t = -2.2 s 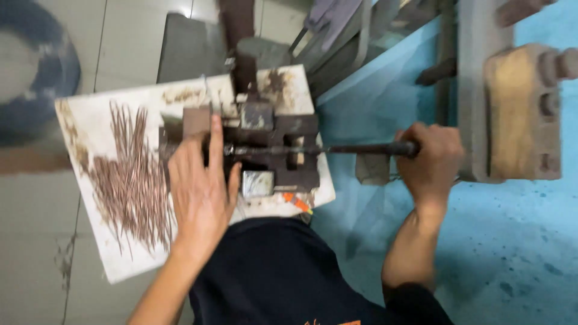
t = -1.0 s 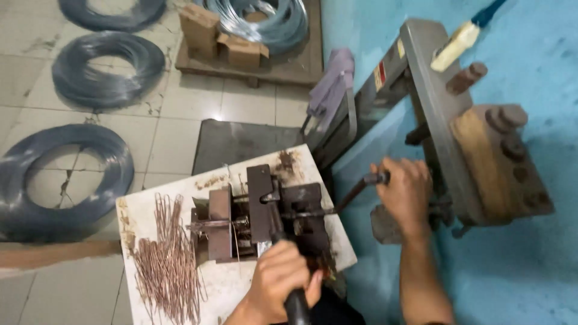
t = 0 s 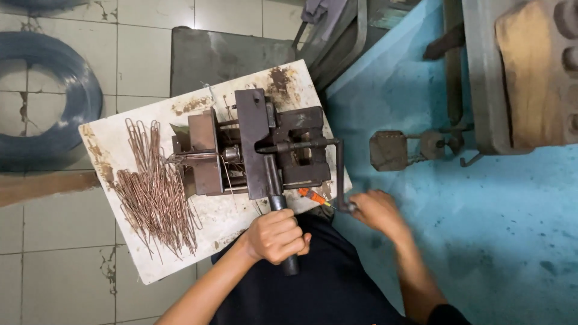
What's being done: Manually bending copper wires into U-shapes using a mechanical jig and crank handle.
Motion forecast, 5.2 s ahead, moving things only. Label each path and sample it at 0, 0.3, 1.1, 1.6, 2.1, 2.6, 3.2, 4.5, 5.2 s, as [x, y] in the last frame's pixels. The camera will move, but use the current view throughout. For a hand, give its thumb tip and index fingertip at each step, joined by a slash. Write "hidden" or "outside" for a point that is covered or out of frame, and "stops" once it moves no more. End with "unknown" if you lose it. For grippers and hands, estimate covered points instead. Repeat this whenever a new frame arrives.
metal crank handle with shaft: [340, 172] [361, 157] [341, 175] [342, 100] [334, 151] [347, 176] [354, 108] [350, 177] [331, 106]
left hand: [305, 232]/[294, 242] [306, 232]/[293, 241] [301, 233]/[291, 243] [306, 232]/[292, 243] [311, 241]/[297, 239] [286, 236]/[285, 239] [296, 231]/[286, 237] [316, 243]/[292, 240] [316, 241]/[294, 236]
right hand: [354, 215]/[355, 213] [411, 185]/[407, 177] [360, 221]/[362, 218] [358, 58]/[363, 55] [328, 181]/[337, 174] [357, 231]/[364, 220] [386, 69]/[392, 74] [372, 227]/[366, 217] [337, 73]/[338, 69]

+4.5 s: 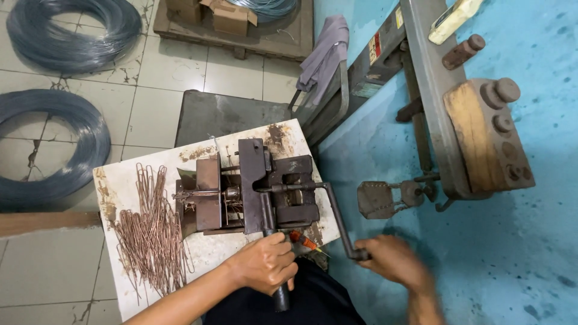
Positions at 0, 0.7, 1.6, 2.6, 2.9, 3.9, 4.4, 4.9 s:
metal crank handle with shaft: [338, 218] [320, 156] [348, 202] [314, 189] [323, 198] [333, 152] [344, 185] [322, 212]
hinged clamp lever with black handle: [268, 217] [268, 213] [269, 215] [263, 217] [267, 215] [269, 218] [270, 192] [251, 132]
left hand: [305, 277]/[283, 275] [306, 275]/[284, 270] [310, 276]/[285, 273] [305, 281]/[278, 276] [300, 271]/[284, 271] [300, 266]/[283, 271] [301, 217]/[283, 214] [268, 126]/[240, 127]
right hand: [360, 267]/[354, 257] [325, 130]/[326, 126] [385, 238]/[373, 226] [312, 192]/[309, 188] [319, 226]/[326, 221] [342, 113]/[365, 122] [371, 195]/[375, 188] [317, 238]/[328, 250]

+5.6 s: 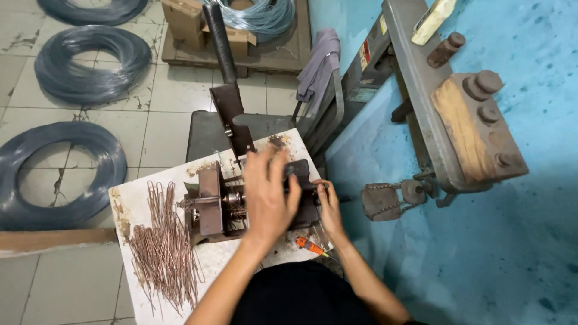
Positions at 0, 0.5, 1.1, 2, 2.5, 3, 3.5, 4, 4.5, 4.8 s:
metal crank handle with shaft: [318, 190] [328, 192] stops
U-shaped copper wire: hidden hidden hidden hidden [178, 215] [193, 208] [226, 198] [221, 201] [215, 200] [210, 201]
left hand: [289, 174]/[287, 150] [310, 212]/[311, 197] [251, 250]/[250, 236] [178, 216]/[173, 206] [178, 213]/[173, 207] [161, 201]/[147, 206] [204, 191]/[196, 191] [184, 212]/[179, 204] [187, 217]/[184, 207] [178, 219]/[177, 211]
right hand: [320, 182]/[315, 180] [336, 186]/[334, 182] [276, 210]/[276, 190] [210, 237]/[211, 218] [210, 238]/[212, 219] [220, 214]/[211, 208] [246, 201]/[243, 200] [251, 197]/[250, 196] [244, 197]/[243, 196] [240, 199]/[239, 199]

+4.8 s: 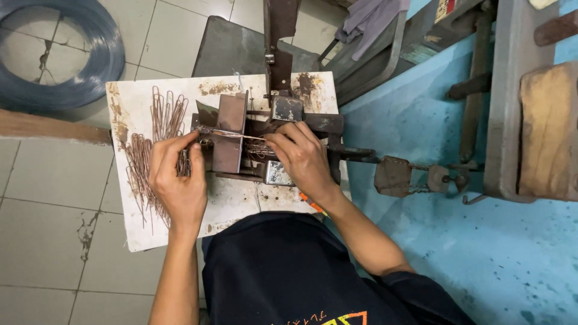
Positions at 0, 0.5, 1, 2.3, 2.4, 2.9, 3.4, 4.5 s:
metal crank handle with shaft: [350, 153] [350, 153] [350, 153] [350, 153] [350, 153] [352, 152] [351, 150] [353, 170]
left hand: [193, 145]/[194, 135] [198, 147]/[204, 140] [227, 148]/[236, 137] [240, 160]/[250, 141] [232, 156]/[249, 139] [234, 159]/[252, 137] [229, 164]/[251, 138] [215, 173]/[247, 126]
right hand: [268, 141]/[266, 140] [253, 138]/[253, 142] [250, 138]/[255, 145] [260, 201]/[260, 180] [297, 175]/[296, 165] [358, 145]/[372, 137] [357, 145]/[362, 145] [350, 185]/[358, 170]

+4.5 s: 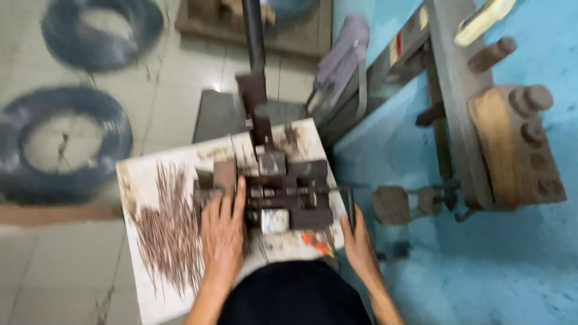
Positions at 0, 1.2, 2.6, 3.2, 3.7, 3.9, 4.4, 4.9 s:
metal crank handle with shaft: [349, 204] [342, 187] [353, 173] [329, 165] [331, 209] [349, 223] [336, 159] [342, 222]
hinged clamp lever with black handle: [256, 74] [256, 74] [274, 142] [278, 215] stops
left hand: [217, 228]/[239, 182] [242, 213]/[235, 180] [326, 109]/[310, 121] [317, 276]/[297, 275] [312, 270]/[293, 278] [315, 273]/[299, 274] [311, 270]/[297, 273] [306, 273]/[298, 274]
right hand: [345, 219]/[351, 203] [363, 199]/[349, 187] [387, 163]/[398, 154] [331, 148]/[335, 138] [335, 243]/[340, 234] [369, 269]/[369, 259] [346, 131]/[339, 122] [358, 259]/[347, 242]

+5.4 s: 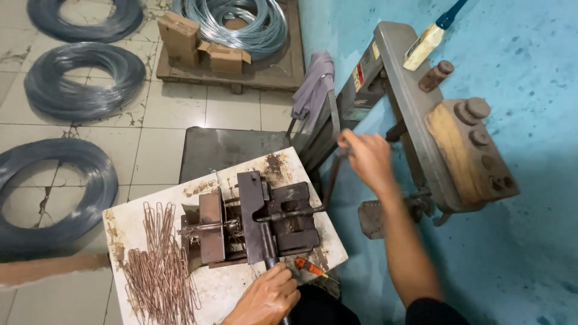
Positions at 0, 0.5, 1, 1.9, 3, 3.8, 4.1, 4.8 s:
metal crank handle with shaft: [331, 181] [321, 220] [345, 226] [320, 206] [328, 176] [343, 223] [328, 177] [330, 238]
left hand: [302, 290]/[287, 300] [297, 287]/[289, 299] [292, 283]/[288, 297] [283, 284]/[281, 304] [289, 291]/[285, 309] [292, 280]/[284, 302] [292, 280]/[284, 301] [302, 289]/[291, 296]
right hand: [354, 154]/[343, 147] [330, 236]/[327, 237] [383, 253]/[361, 245] [317, 189]/[306, 183] [336, 150]/[335, 148] [376, 246]/[365, 237] [337, 145]/[326, 143] [342, 284]/[344, 273]

